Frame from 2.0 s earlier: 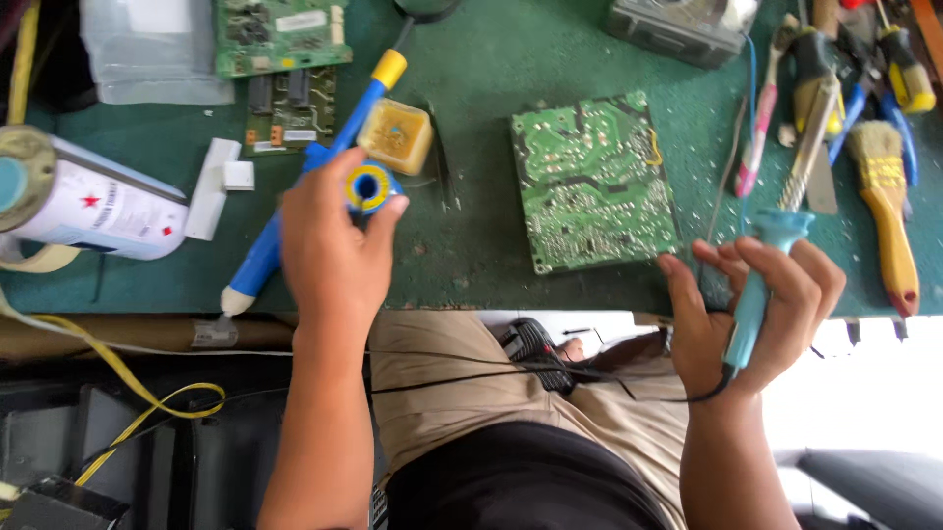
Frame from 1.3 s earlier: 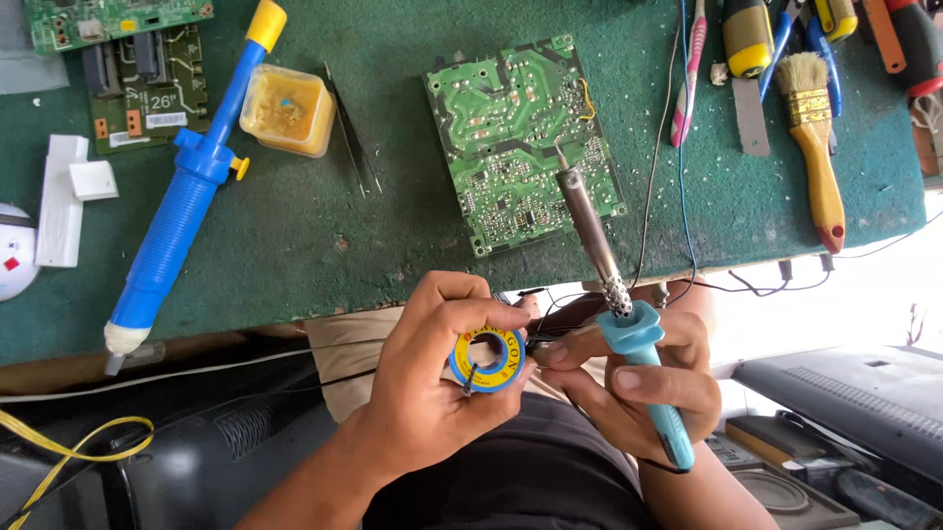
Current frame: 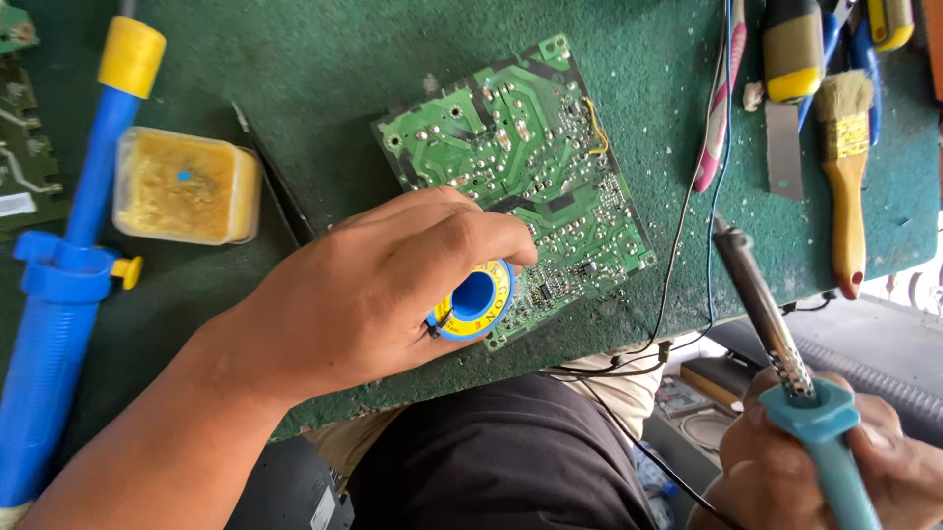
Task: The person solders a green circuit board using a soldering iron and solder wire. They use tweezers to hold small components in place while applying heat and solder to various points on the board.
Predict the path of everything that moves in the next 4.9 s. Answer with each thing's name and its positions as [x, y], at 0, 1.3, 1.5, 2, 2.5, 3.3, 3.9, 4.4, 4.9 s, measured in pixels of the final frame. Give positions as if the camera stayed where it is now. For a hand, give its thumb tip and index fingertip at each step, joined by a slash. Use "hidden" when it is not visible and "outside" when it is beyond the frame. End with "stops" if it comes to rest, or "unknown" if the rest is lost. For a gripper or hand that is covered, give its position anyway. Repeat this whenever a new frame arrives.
soldering iron with light blue handle: [807, 405] [677, 462] [676, 456] [673, 457] [673, 455] [675, 457] [687, 458] outside [759, 482]
blue and yellow solder wire spool: [471, 297] [470, 309] [470, 308] [472, 311] [471, 310] [475, 314] [473, 305] [468, 303] [471, 322]
left hand: [494, 310]/[522, 259] [477, 294]/[522, 267] [475, 291]/[521, 271] [483, 288]/[524, 274] [467, 294]/[523, 266] [478, 294]/[526, 275] [480, 279]/[524, 257] [504, 314]/[532, 260] [492, 309]/[522, 291]
right hand: [869, 436]/[812, 424] [692, 482]/[678, 500] [692, 471]/[676, 510] [683, 487]/[677, 490] [690, 493]/[692, 454] [708, 468]/[694, 485] [699, 490]/[701, 459] outside [776, 475]/[808, 511]

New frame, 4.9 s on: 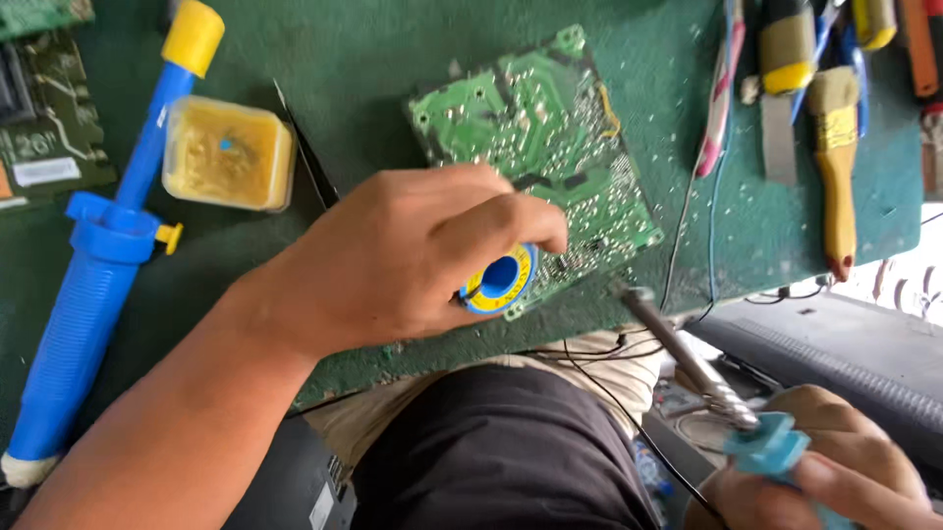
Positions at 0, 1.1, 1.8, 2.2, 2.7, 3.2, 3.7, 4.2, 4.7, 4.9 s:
soldering iron with light blue handle: [762, 439] [663, 420] [660, 427] [659, 426] [657, 426] [657, 428] [657, 428] [657, 426] stops
left hand: [513, 270]/[548, 244] [504, 239]/[542, 247] [502, 238]/[544, 243] [502, 238]/[542, 241] [507, 239]/[542, 243] [506, 235]/[541, 242] [511, 241]/[542, 245] stops
right hand: [778, 430]/[808, 462] [665, 459]/[685, 428] [655, 460]/[686, 438] [656, 462]/[684, 439] [650, 463]/[680, 439] [649, 467]/[685, 444] [645, 470]/[684, 446] [646, 464]/[683, 443] [662, 443]/[691, 430] [665, 442]/[693, 424]

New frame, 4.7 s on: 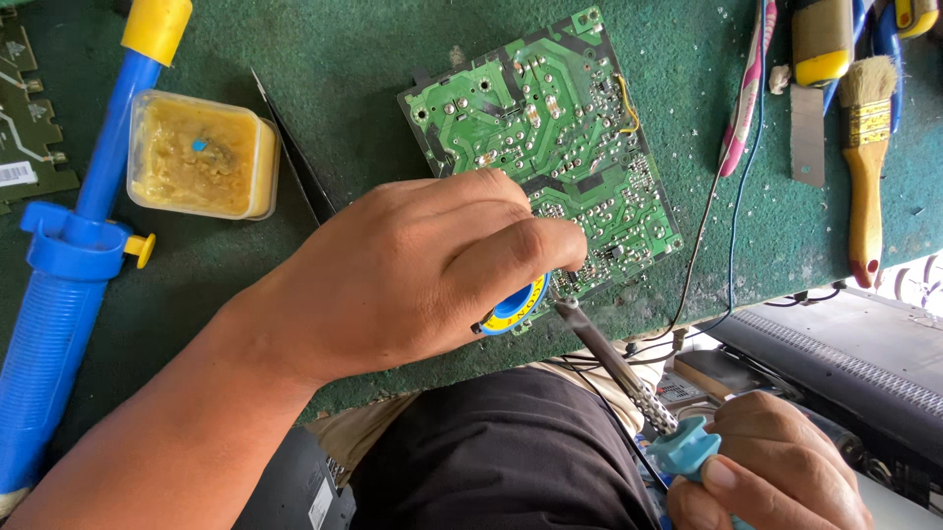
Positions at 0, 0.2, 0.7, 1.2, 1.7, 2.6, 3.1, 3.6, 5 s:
soldering iron with light blue handle: [679, 442] [681, 440] [689, 444] [676, 444] [677, 444] [769, 453] outside hidden [823, 397]
blue and yellow solder wire spool: [511, 300] [511, 301] [515, 307] [516, 310] [517, 307] [515, 281] [340, 240] [248, 300] [199, 308]
black tweezers: [295, 153] [295, 153] [295, 153] [295, 153] [295, 153] [295, 153] [295, 153] [295, 153] [454, 320]
left hand: [535, 251]/[567, 251] [535, 251]/[567, 253] [539, 263]/[568, 261] [533, 256]/[570, 262] [546, 261]/[569, 258] [524, 226]/[563, 234] [481, 252]/[355, 131] [344, 282]/[272, 280] [493, 347]/[476, 328]
right hand: [681, 463]/[714, 452] [684, 462]/[717, 447] [685, 459]/[719, 443] [664, 465]/[705, 456] [664, 473]/[704, 456] [741, 457]/[747, 476] outside unknown

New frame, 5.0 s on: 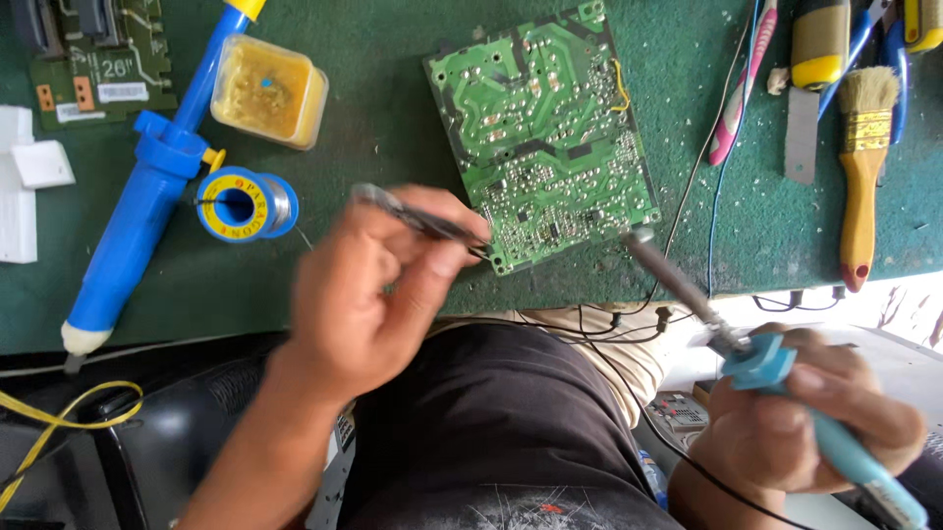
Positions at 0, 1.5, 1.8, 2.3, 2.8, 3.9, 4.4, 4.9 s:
soldering iron with light blue handle: [753, 359] [657, 358] [656, 359] [644, 367] [629, 376] [635, 371] stops
black tweezers: [423, 222] [438, 251] [440, 250] [442, 252] [448, 248] [449, 253] stops
left hand: [450, 248]/[439, 231] [483, 243]/[473, 234] [485, 242]/[476, 234] [487, 245]/[478, 233] [485, 246]/[483, 232] [490, 250]/[486, 236] stops
right hand: [804, 413]/[814, 389] [675, 399]/[690, 373] [673, 403]/[690, 377] [656, 414]/[674, 383] [631, 418]/[651, 390] [638, 418]/[660, 385] stops

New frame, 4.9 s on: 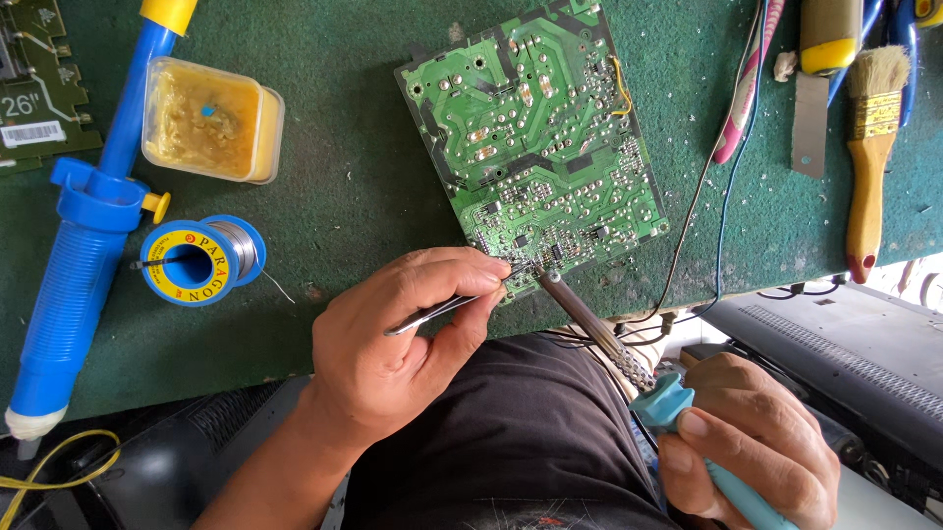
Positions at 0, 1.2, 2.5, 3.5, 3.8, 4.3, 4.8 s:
soldering iron with light blue handle: [660, 397] [641, 413] [699, 415] [674, 395] stops
black tweezers: [449, 303] [443, 281] [445, 292] [443, 301] stops
left hand: [491, 293]/[488, 283] [486, 284]/[481, 263] [486, 289]/[482, 272] [487, 291]/[482, 279] stops
right hand: [668, 452]/[691, 417] [642, 459]/[664, 435] [727, 458]/[743, 437] [696, 436]/[711, 407] [694, 438]/[711, 409] [688, 436]/[706, 411] [687, 433]/[704, 409]

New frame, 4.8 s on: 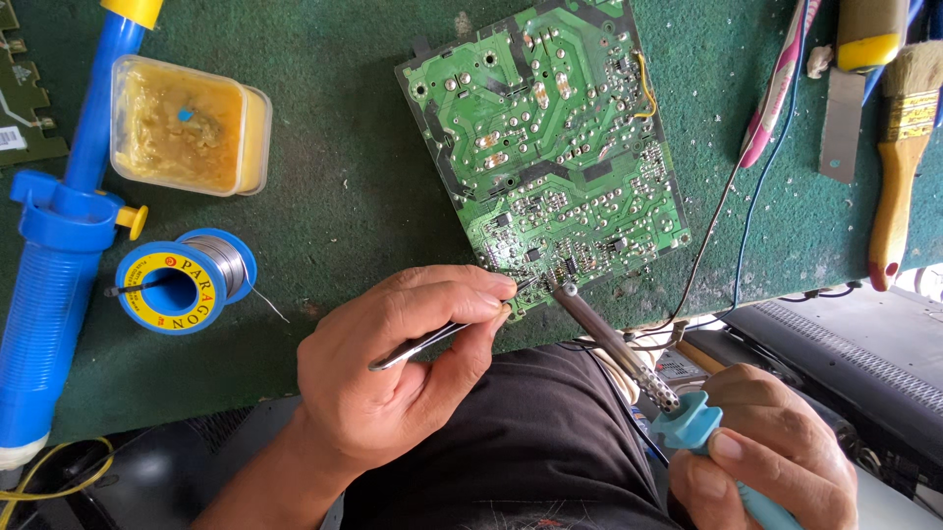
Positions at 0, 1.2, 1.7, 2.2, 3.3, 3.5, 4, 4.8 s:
soldering iron with light blue handle: [684, 418] hidden [912, 435] [816, 389] [778, 447] [799, 447] [891, 412] [734, 432]
blue and yellow solder wire spool: [183, 283] [183, 283] [183, 283] [198, 303] [505, 519] [509, 478] [497, 357] [455, 287]
black tweezers: [448, 330] [298, 308] [74, 374] [159, 342] [499, 432] [486, 402] [448, 269] [459, 228]
left hand: [495, 318]/[490, 308] [348, 323]/[357, 255] [225, 317]/[86, 280] [270, 293]/[132, 284] outside/[567, 460] [570, 528]/[560, 464] [580, 379]/[537, 322] [486, 231]/[483, 222]
right hand: [701, 456]/[721, 435] outside [938, 492]/[942, 459] [844, 432]/[816, 437] [667, 500]/outside [670, 480]/outside [866, 474]/[898, 471] [750, 457]/[788, 432]

